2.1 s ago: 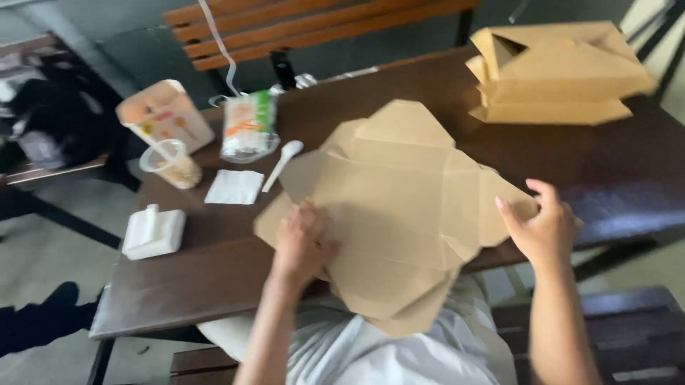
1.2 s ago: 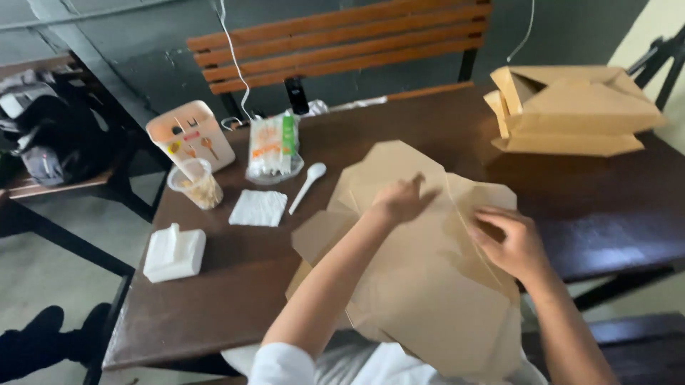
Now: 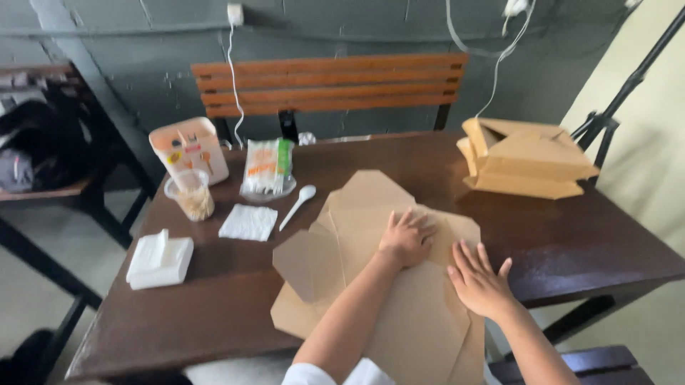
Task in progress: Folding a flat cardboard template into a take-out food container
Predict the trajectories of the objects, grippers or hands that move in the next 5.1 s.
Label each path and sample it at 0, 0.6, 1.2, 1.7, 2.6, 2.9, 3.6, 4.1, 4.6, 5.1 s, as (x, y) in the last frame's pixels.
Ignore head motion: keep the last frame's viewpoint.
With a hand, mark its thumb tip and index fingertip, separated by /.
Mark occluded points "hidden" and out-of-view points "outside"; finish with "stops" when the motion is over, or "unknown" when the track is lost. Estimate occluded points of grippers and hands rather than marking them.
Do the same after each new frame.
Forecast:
right hand: (450, 262)/(453, 244) (455, 257)/(453, 239) (458, 256)/(455, 235) (462, 261)/(457, 239) (446, 235)/(445, 218) (460, 269)/(457, 247) (455, 259)/(454, 240) (460, 269)/(458, 248) (451, 254)/(451, 235) (447, 244)/(447, 228)

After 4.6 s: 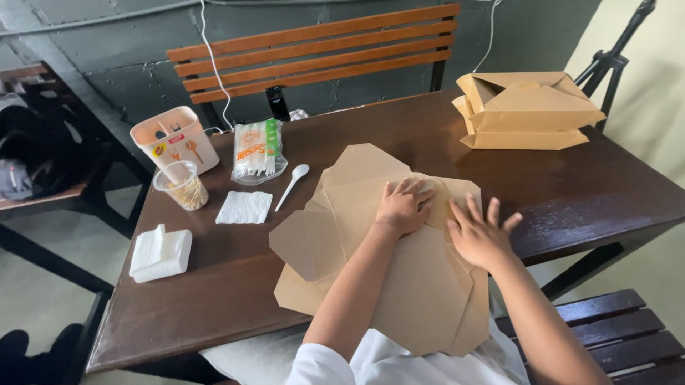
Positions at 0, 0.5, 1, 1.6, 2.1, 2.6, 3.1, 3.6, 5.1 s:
flat brown cardboard template: (385, 248) (386, 249) (384, 249) (383, 251) (386, 248) (387, 240) (386, 234) (386, 237) (391, 246)
right hand: (450, 219)/(449, 200) (445, 209)/(444, 193) (440, 200)/(439, 187) (443, 208)/(438, 194) (444, 205)/(440, 191) (443, 206)/(439, 190) (459, 221)/(453, 204) (460, 229)/(451, 213) (442, 205)/(436, 191)

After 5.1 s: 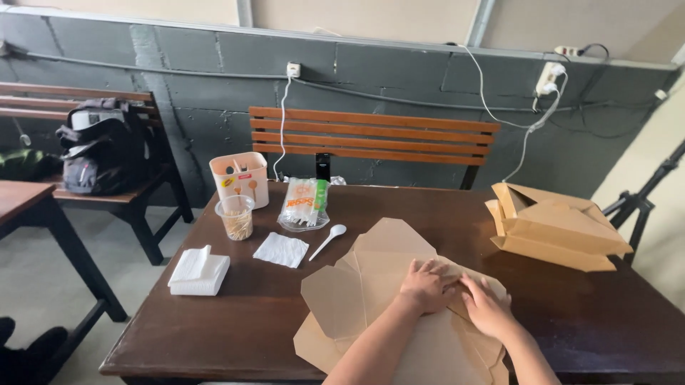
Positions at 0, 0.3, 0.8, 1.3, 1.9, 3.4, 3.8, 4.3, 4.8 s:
right hand: (465, 294)/(461, 280) (480, 318)/(471, 307) (472, 319)/(468, 300) (467, 302)/(462, 285) (464, 309)/(461, 291) (467, 300)/(466, 283) (479, 316)/(474, 298) (483, 320)/(473, 301) (478, 311)/(469, 296)

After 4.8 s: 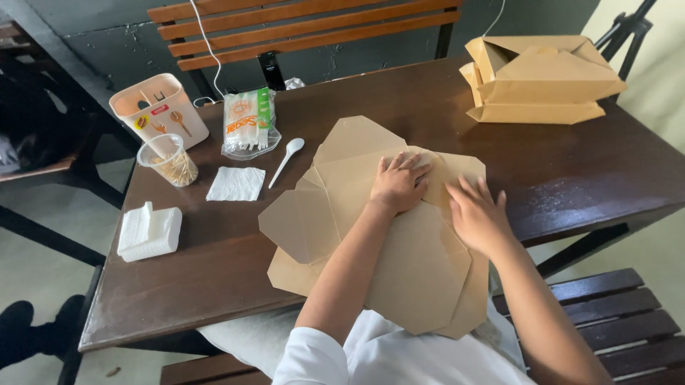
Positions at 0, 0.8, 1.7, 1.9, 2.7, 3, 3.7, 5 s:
right hand: (453, 198)/(444, 184) (457, 202)/(449, 185) (442, 173)/(436, 159) (462, 203)/(453, 189) (453, 191)/(446, 173) (454, 196)/(447, 178) (463, 209)/(455, 190) (473, 221)/(464, 204)

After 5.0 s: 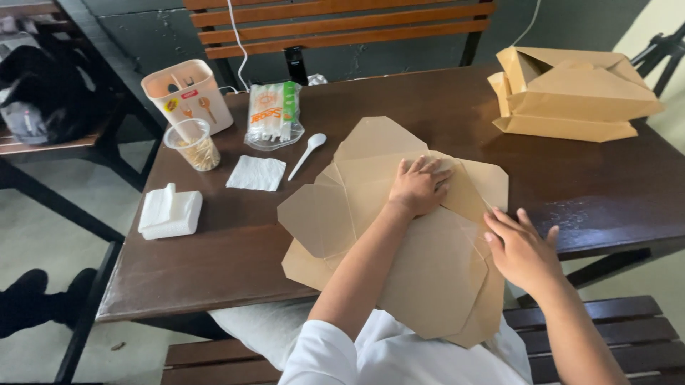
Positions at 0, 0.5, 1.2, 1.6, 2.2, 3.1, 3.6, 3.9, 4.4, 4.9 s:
left hand: (445, 188)/(451, 173) (446, 186)/(451, 173) (445, 187)/(451, 172) (445, 187)/(451, 172) (455, 197)/(453, 172) (459, 200)/(453, 172) (449, 189)/(451, 174) stops
right hand: (490, 231)/(482, 214) (481, 225)/(480, 207) (482, 229)/(484, 213) (485, 237)/(491, 219) (483, 233)/(481, 218) (470, 197)/(463, 188) (480, 200)/(468, 192) (489, 223)/(476, 214) (476, 205)/(467, 200) (468, 197)/(462, 190)

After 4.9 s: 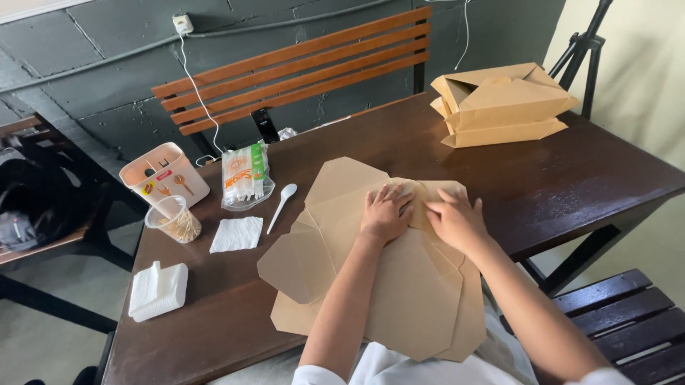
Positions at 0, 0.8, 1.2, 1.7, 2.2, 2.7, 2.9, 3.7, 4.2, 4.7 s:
right hand: (430, 213)/(425, 207) (444, 224)/(431, 217) (436, 218)/(424, 205) (426, 204)/(415, 195) (426, 207)/(418, 194) (435, 224)/(428, 211) (422, 204)/(417, 191) (440, 229)/(433, 211) (430, 216)/(431, 196) (417, 200)/(423, 181)

